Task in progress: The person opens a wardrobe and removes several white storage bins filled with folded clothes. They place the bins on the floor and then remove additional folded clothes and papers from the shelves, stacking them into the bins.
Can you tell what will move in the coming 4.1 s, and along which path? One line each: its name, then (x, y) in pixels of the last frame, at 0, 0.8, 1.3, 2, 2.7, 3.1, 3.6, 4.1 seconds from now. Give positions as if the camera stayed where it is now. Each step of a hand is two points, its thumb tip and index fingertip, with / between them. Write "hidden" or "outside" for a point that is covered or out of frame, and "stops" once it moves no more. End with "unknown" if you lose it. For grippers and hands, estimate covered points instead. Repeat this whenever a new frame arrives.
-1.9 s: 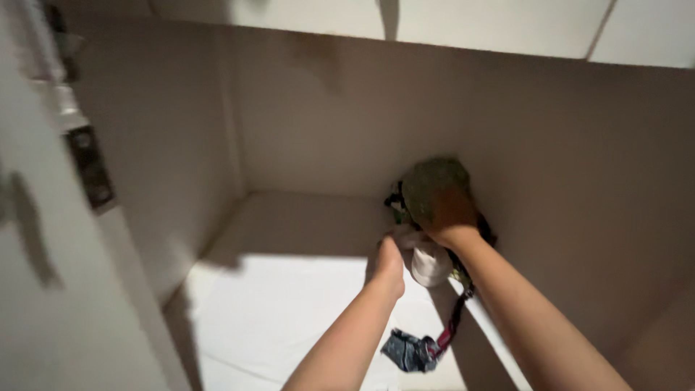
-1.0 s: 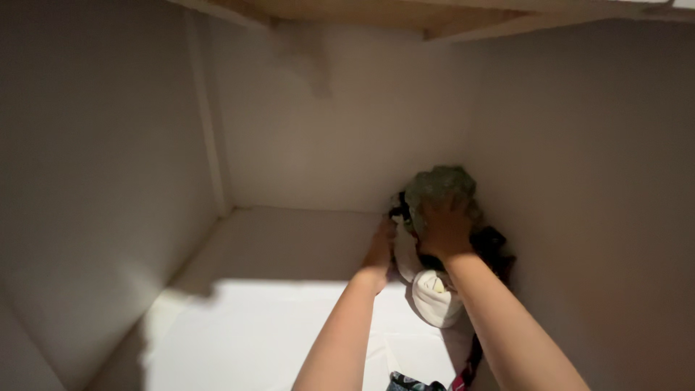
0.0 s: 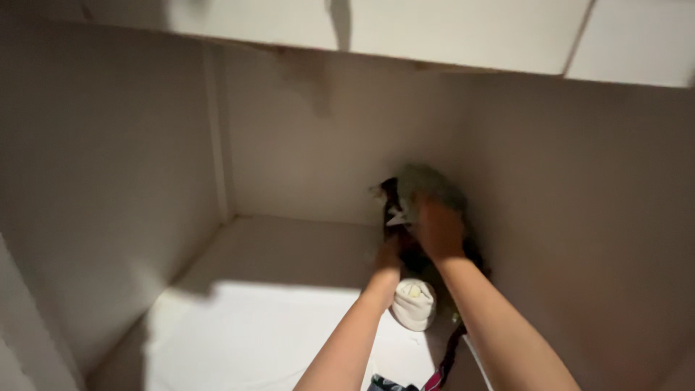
clothes bundle with mint floral garment: (426, 219) (434, 294) outside outside outside outside outside outside
left hand: (391, 236)/(403, 235) (358, 250)/(403, 236) (353, 377)/(413, 337) outside outside outside outside outside
right hand: (416, 221)/(419, 200) (420, 297)/(409, 263) outside outside outside outside outside outside

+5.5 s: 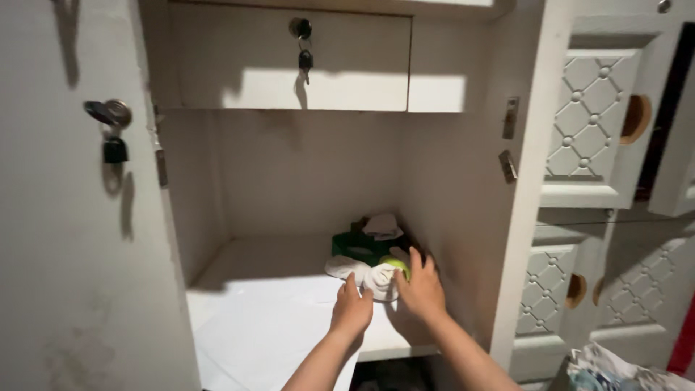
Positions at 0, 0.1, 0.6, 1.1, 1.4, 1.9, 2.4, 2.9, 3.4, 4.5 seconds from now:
bundle of dark green and white clothes: (371, 258) (371, 258) (370, 250) (372, 241) (374, 247) (386, 291) outside outside outside outside
left hand: (370, 292)/(351, 272) (367, 290)/(354, 259) (373, 292)/(366, 244) (373, 258)/(371, 238) (365, 262)/(372, 250) (363, 324)/(378, 288) outside outside outside outside
right hand: (396, 271)/(413, 247) (404, 258)/(415, 238) (376, 238)/(389, 215) (375, 224)/(389, 212) (378, 226)/(392, 220) (397, 260)/(416, 254) (432, 381)/(452, 361) outside outside outside

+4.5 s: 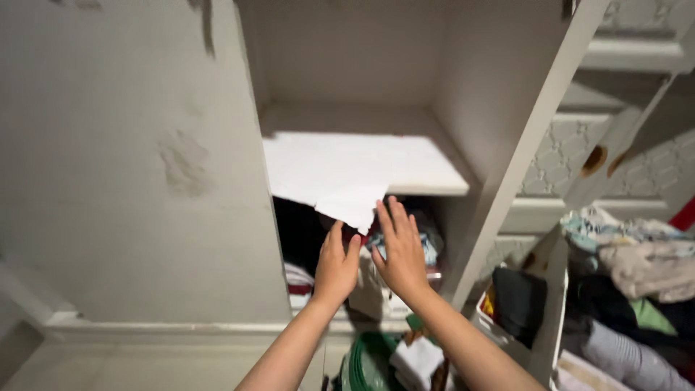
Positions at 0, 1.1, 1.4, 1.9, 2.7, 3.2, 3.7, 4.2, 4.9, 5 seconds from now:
white paper sheet with torn edge: (347, 193) (376, 177) (400, 180) (405, 194) (393, 225) (392, 213) (386, 224) (350, 231) (365, 205) (365, 204)
left hand: (357, 237)/(340, 219) (349, 184)/(347, 168) (366, 172)/(368, 161) (358, 177)/(340, 163) (347, 199)/(349, 193) (349, 180)/(346, 179) (378, 171)/(377, 165) (314, 179)/(312, 181) (330, 166)/(327, 167) (330, 165)/(328, 167)
right hand: (373, 248)/(380, 203) (460, 190)/(433, 163) (432, 165)/(459, 137) (452, 175)/(453, 176) (436, 198)/(430, 193) (437, 188)/(437, 190) (383, 184)/(392, 195) (424, 178)/(430, 176) (398, 169)/(409, 156) (398, 169)/(412, 167)

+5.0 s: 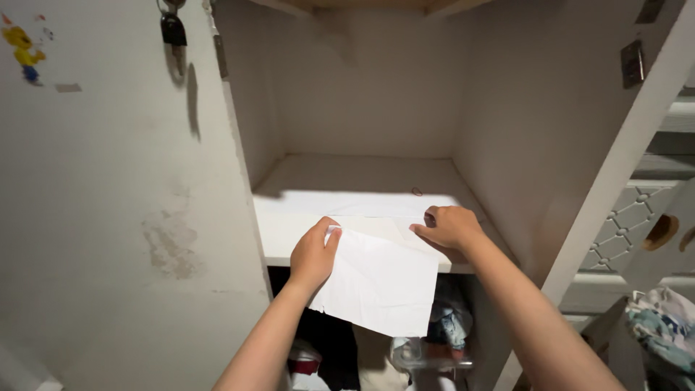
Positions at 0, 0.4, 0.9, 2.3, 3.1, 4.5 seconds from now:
white paper sheet with torn edge: (378, 280) (378, 264) (383, 251) (382, 247) (378, 254) (405, 258)
large white liner paper: (350, 204) (350, 204) (350, 204) (352, 176) (346, 183) (364, 208)
left hand: (337, 231)/(335, 231) (339, 221)/(337, 221) (342, 212)/(340, 215) (340, 211)/(338, 213) (346, 217)/(331, 200) (363, 200)/(363, 222)
right hand: (416, 229)/(433, 225) (406, 219)/(426, 192) (398, 218)/(427, 197) (429, 195)/(429, 195) (430, 207)/(425, 204) (452, 244)/(453, 241)

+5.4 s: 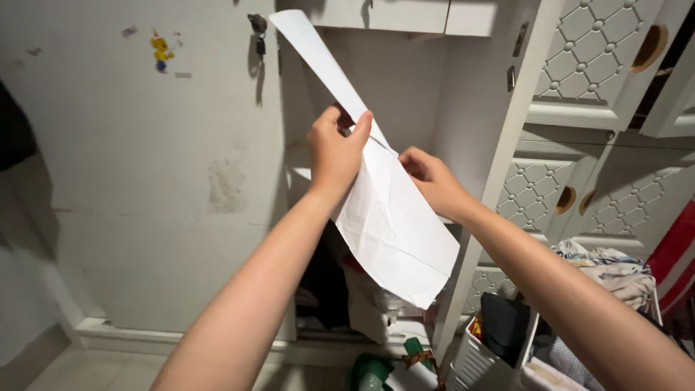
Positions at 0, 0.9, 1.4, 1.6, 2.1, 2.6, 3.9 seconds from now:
white paper sheet with torn edge: (393, 228) (187, 381) outside hidden hidden hidden hidden
large white liner paper: (347, 109) (210, 311) outside (205, 340) (205, 340) (205, 340) hidden
white paper sheet: hidden (393, 187) (393, 187) (393, 187) (393, 187) (393, 187) (405, 173)
left hand: (369, 114)/(359, 121) (194, 277)/(174, 269) outside (199, 377)/(190, 378) (295, 308)/(292, 304) (362, 204)/(358, 200) (386, 184)/(358, 189)
right hand: (396, 172)/(396, 173) (307, 250)/(305, 250) (300, 340)/(301, 338) (314, 354)/(317, 353) (362, 284)/(361, 280) (380, 208)/(394, 208) (417, 185)/(418, 183)

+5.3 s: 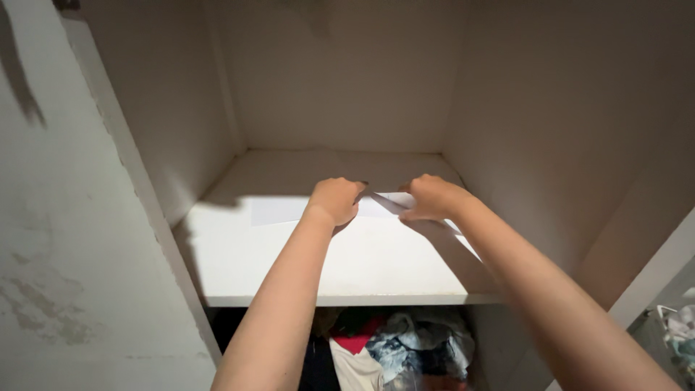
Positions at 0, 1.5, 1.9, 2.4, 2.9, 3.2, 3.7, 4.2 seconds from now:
white paper sheet: (404, 204) (378, 206) (312, 201) (294, 222) (312, 224) (311, 220) (345, 201) (342, 187)
white paper sheet: (299, 204) (299, 204) (299, 204) (299, 204) (384, 203) (380, 200) (398, 187) (416, 186)
left hand: (351, 203)/(363, 186) (312, 243)/(268, 203) (286, 228)/(250, 213) (251, 199)/(233, 204) (288, 234)/(230, 203) (287, 229)/(238, 188) (323, 218)/(294, 181) (309, 200)/(307, 194)
right hand: (405, 219)/(400, 193) (411, 227)/(402, 216) (341, 226)/(330, 208) (291, 240)/(298, 225) (401, 220)/(444, 202) (401, 214)/(437, 190) (408, 216)/(439, 186) (437, 204)/(439, 195)

